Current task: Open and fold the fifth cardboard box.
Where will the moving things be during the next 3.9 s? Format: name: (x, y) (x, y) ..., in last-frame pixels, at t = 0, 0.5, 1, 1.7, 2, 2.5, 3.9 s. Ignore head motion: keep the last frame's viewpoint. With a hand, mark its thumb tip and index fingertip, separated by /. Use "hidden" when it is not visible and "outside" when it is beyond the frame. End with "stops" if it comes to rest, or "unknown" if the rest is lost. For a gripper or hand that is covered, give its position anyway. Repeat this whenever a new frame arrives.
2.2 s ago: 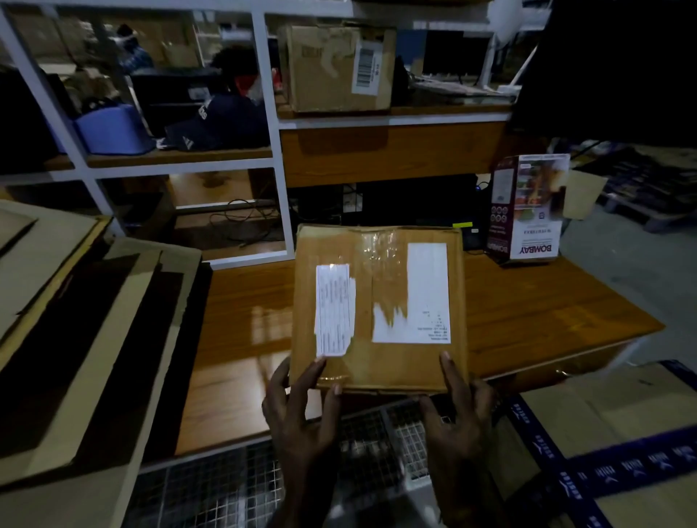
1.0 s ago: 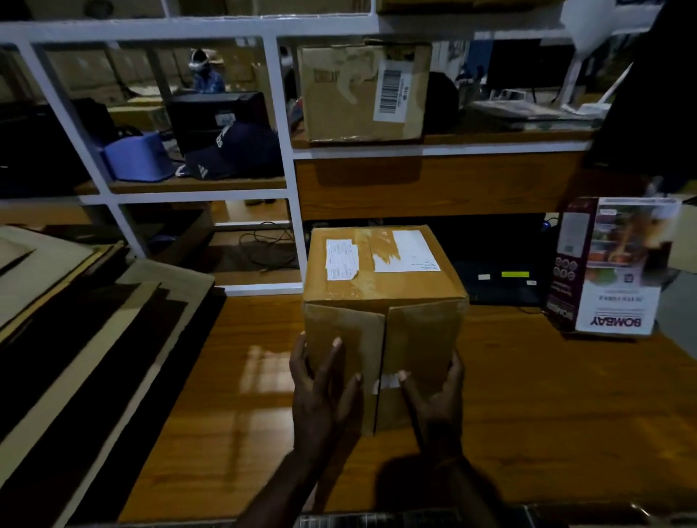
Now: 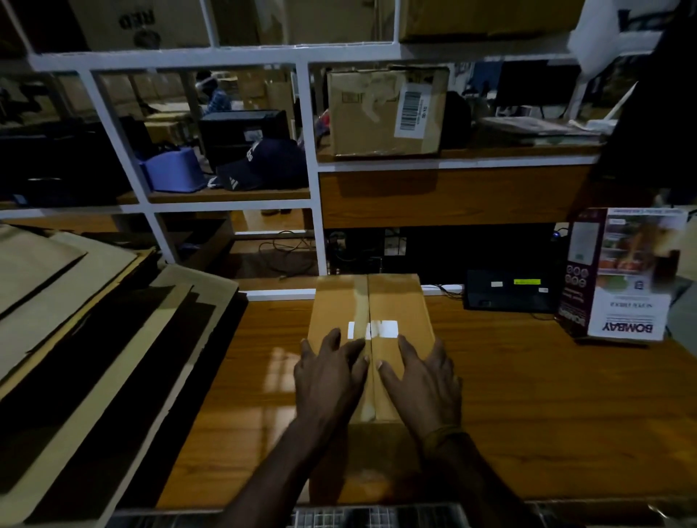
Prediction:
brown cardboard box with white labels: (370, 370) (368, 381) (366, 379) (380, 376) (384, 376) (384, 377) (405, 375)
left hand: (365, 356)/(359, 336) (366, 405)/(367, 368) (369, 418)/(373, 391) (391, 401)/(408, 378) (396, 385)/(414, 356) (433, 358)/(451, 309) (449, 366)/(464, 356)
right hand: (383, 358)/(406, 329) (375, 419)/(378, 371) (380, 432)/(379, 388) (415, 410)/(418, 380) (419, 388)/(427, 360) (467, 365)/(463, 332) (467, 373)/(484, 355)

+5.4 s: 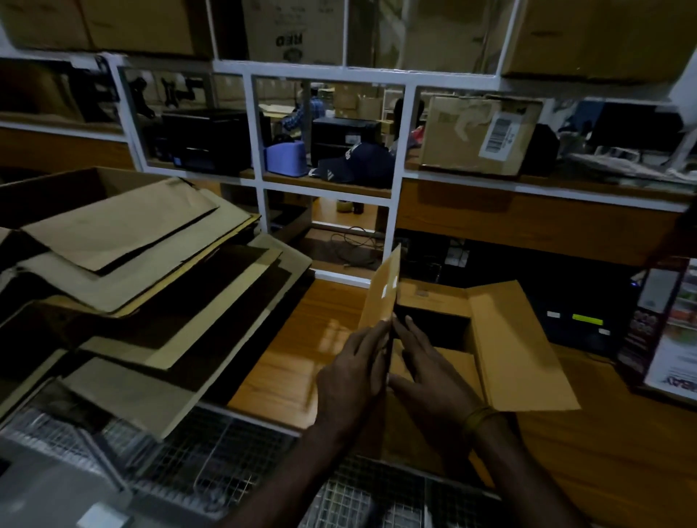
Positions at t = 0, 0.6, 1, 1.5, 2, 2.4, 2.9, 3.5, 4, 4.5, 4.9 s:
brown cardboard box with white labels: (441, 365) (413, 354) (412, 348) (419, 352) (399, 349) (382, 341) (381, 362) (383, 355) (403, 355) (419, 356) (427, 345)
left hand: (386, 355)/(384, 318) (334, 350)/(294, 311) (324, 352)/(313, 340) (340, 351)/(333, 336) (362, 337)/(356, 302) (353, 321)/(360, 337) (344, 422)/(364, 376) (344, 384)/(356, 368) (374, 362)/(378, 331) (392, 325)/(404, 284) (399, 300)/(415, 260)
right hand: (382, 375)/(392, 316) (341, 354)/(332, 303) (339, 354)/(325, 328) (335, 355)/(329, 326) (374, 348)/(386, 307) (381, 334)/(389, 347) (376, 433)/(387, 382) (386, 408)/(395, 399) (399, 368)/(421, 339) (437, 337)/(453, 297) (459, 317)/(469, 276)

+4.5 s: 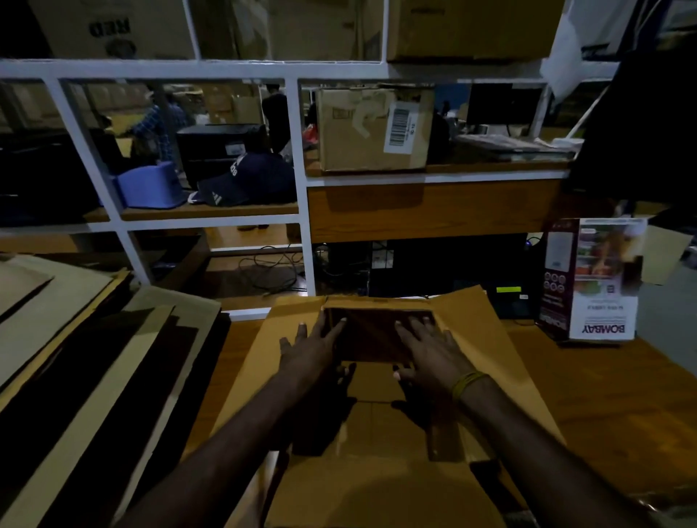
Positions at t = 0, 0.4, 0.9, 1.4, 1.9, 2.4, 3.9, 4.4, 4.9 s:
brown cardboard box with white labels: (381, 397) (385, 375) (384, 386) (385, 389) (385, 386) (384, 381) hidden hidden (331, 409)
left hand: (342, 368)/(342, 314) (341, 332)/(347, 281) (335, 313)/(342, 285) (336, 300)/(339, 287) (346, 310)/(337, 283) (352, 355)/(332, 323) unknown
right hand: (395, 367)/(400, 315) (409, 332)/(407, 284) (403, 308)/(402, 285) (404, 295)/(401, 289) (403, 305)/(406, 281) (409, 363)/(427, 324) unknown

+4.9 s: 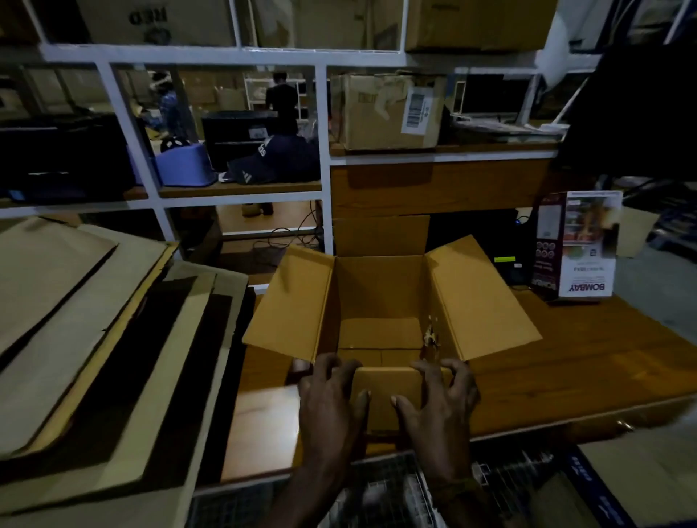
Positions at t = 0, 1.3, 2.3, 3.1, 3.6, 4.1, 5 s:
brown cardboard box with white labels: (381, 337) hidden outside outside outside outside outside

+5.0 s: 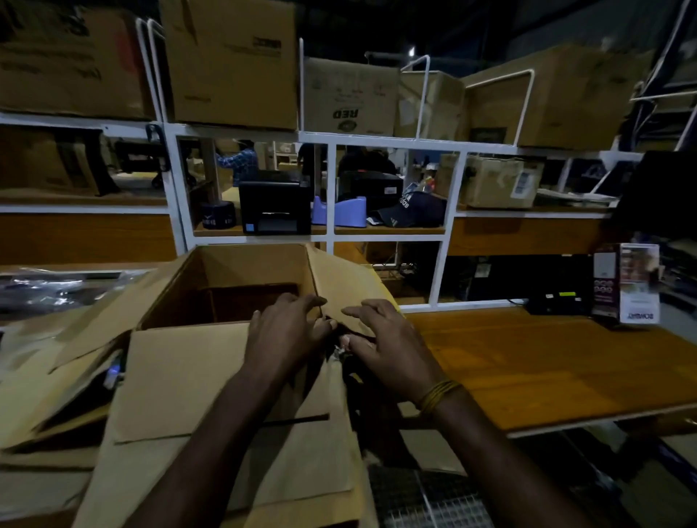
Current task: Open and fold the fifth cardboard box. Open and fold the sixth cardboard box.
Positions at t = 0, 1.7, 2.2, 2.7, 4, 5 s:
brown cardboard box with white labels: (251, 304) (272, 314) (272, 310) (271, 307) (295, 311) hidden
right hand: (345, 335)/(344, 307) (291, 284)/(288, 273) unknown

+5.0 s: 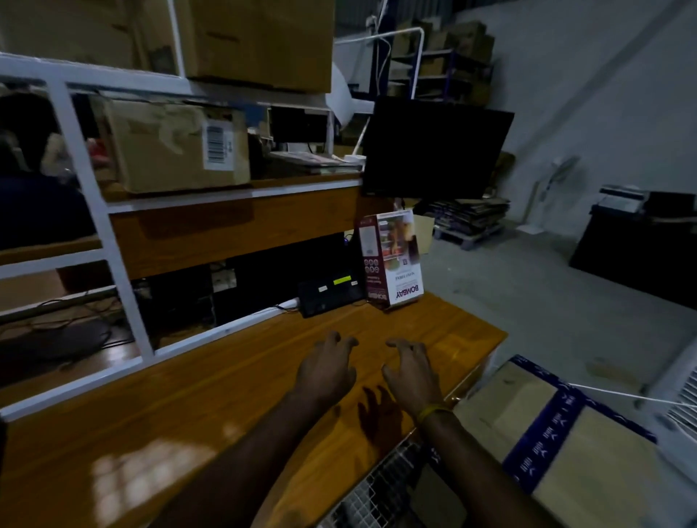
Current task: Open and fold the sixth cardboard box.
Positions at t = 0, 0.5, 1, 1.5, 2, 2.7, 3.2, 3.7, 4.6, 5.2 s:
white and maroon Bombay container box: (392, 259) (392, 259) (395, 255) (395, 261) (398, 289) (332, 392) (318, 404) (322, 415) (276, 400) (254, 377)
left hand: (355, 363)/(357, 332) (397, 312)/(394, 288) (404, 282)/(381, 272) (392, 285)/(383, 284) (388, 323)/(384, 322) (310, 466)/(298, 457) (325, 484)/(290, 480) (334, 483)/(292, 470) (283, 465)/(248, 425) (235, 368)/(211, 338)
right hand: (384, 362)/(389, 339) (411, 310)/(411, 296) (409, 291)/(423, 277) (409, 295)/(414, 292) (413, 336)/(419, 330) (374, 462)/(379, 443) (372, 453)/(374, 426) (362, 458)/(362, 425) (319, 418)/(324, 400) (288, 334)/(297, 345)

